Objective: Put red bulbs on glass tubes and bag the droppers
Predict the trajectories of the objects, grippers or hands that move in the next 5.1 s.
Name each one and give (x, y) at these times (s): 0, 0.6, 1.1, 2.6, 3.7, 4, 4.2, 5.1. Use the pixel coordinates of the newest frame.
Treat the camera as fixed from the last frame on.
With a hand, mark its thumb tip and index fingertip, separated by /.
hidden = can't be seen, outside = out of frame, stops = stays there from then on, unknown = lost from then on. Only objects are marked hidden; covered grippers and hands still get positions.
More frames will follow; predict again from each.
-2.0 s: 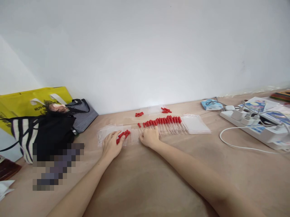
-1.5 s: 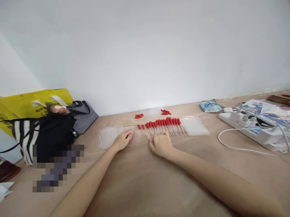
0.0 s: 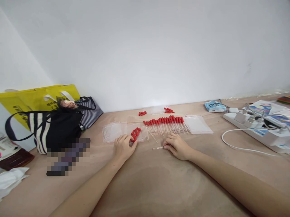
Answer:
red rubber bulb: (132, 142) (147, 151) (148, 146) (149, 150) (149, 152) (149, 146) (148, 147) (146, 124)
glass tube: (158, 148) (159, 154) (156, 147) (157, 150) (156, 150) (154, 145) (155, 147) (152, 132)
left hand: (136, 140)/(133, 142) (149, 152)/(151, 148) (150, 146)/(151, 148) (153, 150)/(153, 152) (153, 153)/(154, 153) (150, 147)/(153, 148) (149, 147)/(152, 141) (135, 138)/(133, 135)
right hand: (165, 147)/(164, 148) (162, 152)/(164, 151) (161, 147)/(163, 149) (160, 148)/(162, 151) (157, 150)/(157, 153) (157, 147)/(155, 149) (159, 148)/(159, 149) (153, 130)/(156, 132)

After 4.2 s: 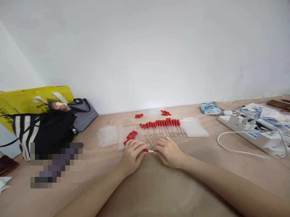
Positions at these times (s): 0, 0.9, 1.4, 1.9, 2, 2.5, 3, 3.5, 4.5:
red rubber bulb: (145, 151) (143, 127) hidden hidden hidden hidden hidden hidden hidden
glass tube: (152, 151) (149, 136) hidden hidden hidden hidden hidden hidden hidden
red rubber bulb: hidden (127, 143) (126, 143) (144, 155) (144, 155) (145, 149) (146, 149) (148, 154) (148, 152)
glass tube: hidden hidden (147, 138) (162, 148) (161, 150) (156, 147) (153, 149) (155, 154) (156, 151)
left hand: (146, 151)/(148, 145) (131, 142)/(129, 138) (130, 142)/(128, 142) (142, 156)/(142, 155) (143, 156)/(144, 153) (146, 151)/(147, 151) (146, 150)/(149, 151) (151, 155)/(151, 157) (151, 154)/(153, 150)
right hand: (156, 152)/(155, 153) (150, 133)/(153, 135) (151, 140)/(152, 141) (169, 149)/(171, 150) (168, 150)/(171, 150) (160, 148)/(162, 149) (157, 150)/(158, 152) (160, 152)/(162, 157) (160, 152)/(157, 151)

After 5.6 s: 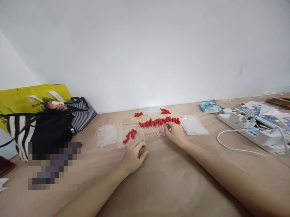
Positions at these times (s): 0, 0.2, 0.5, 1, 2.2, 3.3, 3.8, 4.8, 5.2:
red rubber bulb: (160, 121) (148, 121) hidden hidden hidden hidden hidden hidden hidden
glass tube: (165, 125) (152, 125) hidden hidden hidden hidden hidden hidden hidden
red rubber bulb: (126, 141) (126, 141) (125, 140) (124, 139) (146, 145) (147, 155) (145, 157) (147, 153) (168, 119)
glass tube: hidden hidden hidden (144, 137) (155, 144) (154, 153) (154, 155) (152, 153) (171, 125)
left hand: (147, 151)/(146, 149) (147, 152)/(147, 153) (136, 144)/(134, 144) (127, 141)/(126, 140) (146, 148)/(149, 147) (150, 155)/(151, 157) (151, 156)/(151, 158) (151, 153)/(151, 152) (134, 142)/(131, 133)
right hand: (165, 128)/(163, 127) (153, 127)/(151, 125) (146, 129)/(146, 128) (145, 139)/(148, 140) (160, 145)/(161, 147) (159, 152)/(158, 155) (158, 153)/(160, 157) (156, 155)/(156, 157) (168, 126)/(167, 124)

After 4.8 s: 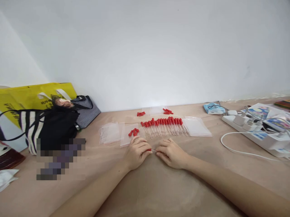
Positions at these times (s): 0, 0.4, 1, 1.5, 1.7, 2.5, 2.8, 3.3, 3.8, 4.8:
red rubber bulb: (149, 151) (170, 118) hidden hidden hidden hidden hidden hidden hidden hidden
glass tube: (154, 151) (173, 125) hidden hidden hidden hidden hidden hidden hidden hidden
red rubber bulb: hidden hidden (132, 134) (131, 134) (131, 135) (148, 150) (147, 145) (149, 146) (150, 150) (149, 155)
glass tube: hidden hidden hidden (144, 136) (147, 137) (155, 148) (157, 145) (156, 146) (156, 149) (156, 153)
left hand: (152, 151)/(153, 150) (136, 140)/(133, 131) (135, 137)/(133, 136) (134, 135)/(133, 136) (134, 136)/(134, 137) (150, 150)/(151, 151) (147, 147)/(150, 145) (150, 147)/(152, 148) (152, 150)/(153, 153) (154, 154)/(153, 156)
right hand: (158, 153)/(157, 155) (170, 125)/(169, 123) (160, 131)/(161, 133) (146, 137)/(148, 140) (149, 140)/(151, 142) (159, 151)/(162, 149) (163, 146)/(163, 147) (161, 147)/(161, 150) (161, 149)/(160, 151) (158, 152)/(158, 155)

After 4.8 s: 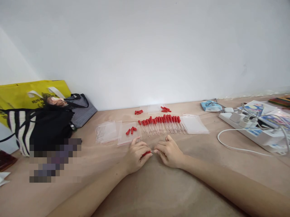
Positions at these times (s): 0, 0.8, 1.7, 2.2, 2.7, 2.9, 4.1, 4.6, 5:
red rubber bulb: (146, 154) (148, 149) (164, 117) hidden hidden hidden hidden hidden hidden
glass tube: (154, 151) (155, 148) (165, 124) hidden hidden hidden hidden hidden hidden
red rubber bulb: (128, 132) (128, 132) (128, 132) (128, 132) (124, 132) (124, 130) (146, 145) (148, 145) (148, 149)
glass tube: hidden hidden hidden hidden (139, 134) (141, 133) (159, 147) (155, 144) (154, 148)
left hand: (151, 153)/(151, 155) (149, 149)/(147, 152) (146, 148)/(147, 147) (138, 140)/(139, 140) (127, 133)/(127, 133) (126, 132)/(125, 131) (146, 146)/(148, 147) (147, 146)/(151, 146) (150, 149)/(150, 151)
right hand: (156, 150)/(156, 154) (157, 148)/(158, 150) (163, 122)/(163, 121) (149, 129)/(151, 131) (143, 134)/(144, 135) (145, 135)/(144, 137) (162, 145)/(165, 146) (159, 144)/(160, 146) (158, 149)/(160, 150)

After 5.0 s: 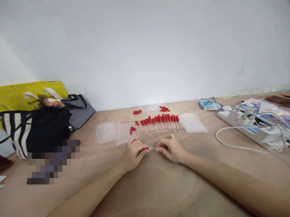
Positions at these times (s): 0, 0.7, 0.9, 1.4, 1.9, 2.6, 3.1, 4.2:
red rubber bulb: (147, 149) (145, 153) (145, 153) (144, 142) (155, 118) hidden hidden hidden
glass tube: (153, 148) (152, 150) (153, 151) (153, 145) (159, 124) hidden hidden hidden
red rubber bulb: (131, 131) (131, 131) (131, 131) (131, 131) (131, 131) (129, 128) (124, 129) (144, 145)
glass tube: hidden hidden hidden hidden hidden (137, 133) (140, 133) (153, 143)
left hand: (149, 149)/(149, 152) (150, 153)/(149, 154) (150, 153)/(150, 155) (143, 143)/(143, 135) (138, 141)/(132, 133) (132, 129)/(132, 129) (129, 128)/(129, 128) (145, 146)/(147, 146)
right hand: (157, 149)/(159, 150) (155, 150)/(157, 153) (154, 150)/(156, 153) (158, 146)/(160, 148) (158, 123)/(159, 124) (139, 132)/(142, 133) (143, 137)/(143, 138) (159, 144)/(159, 146)

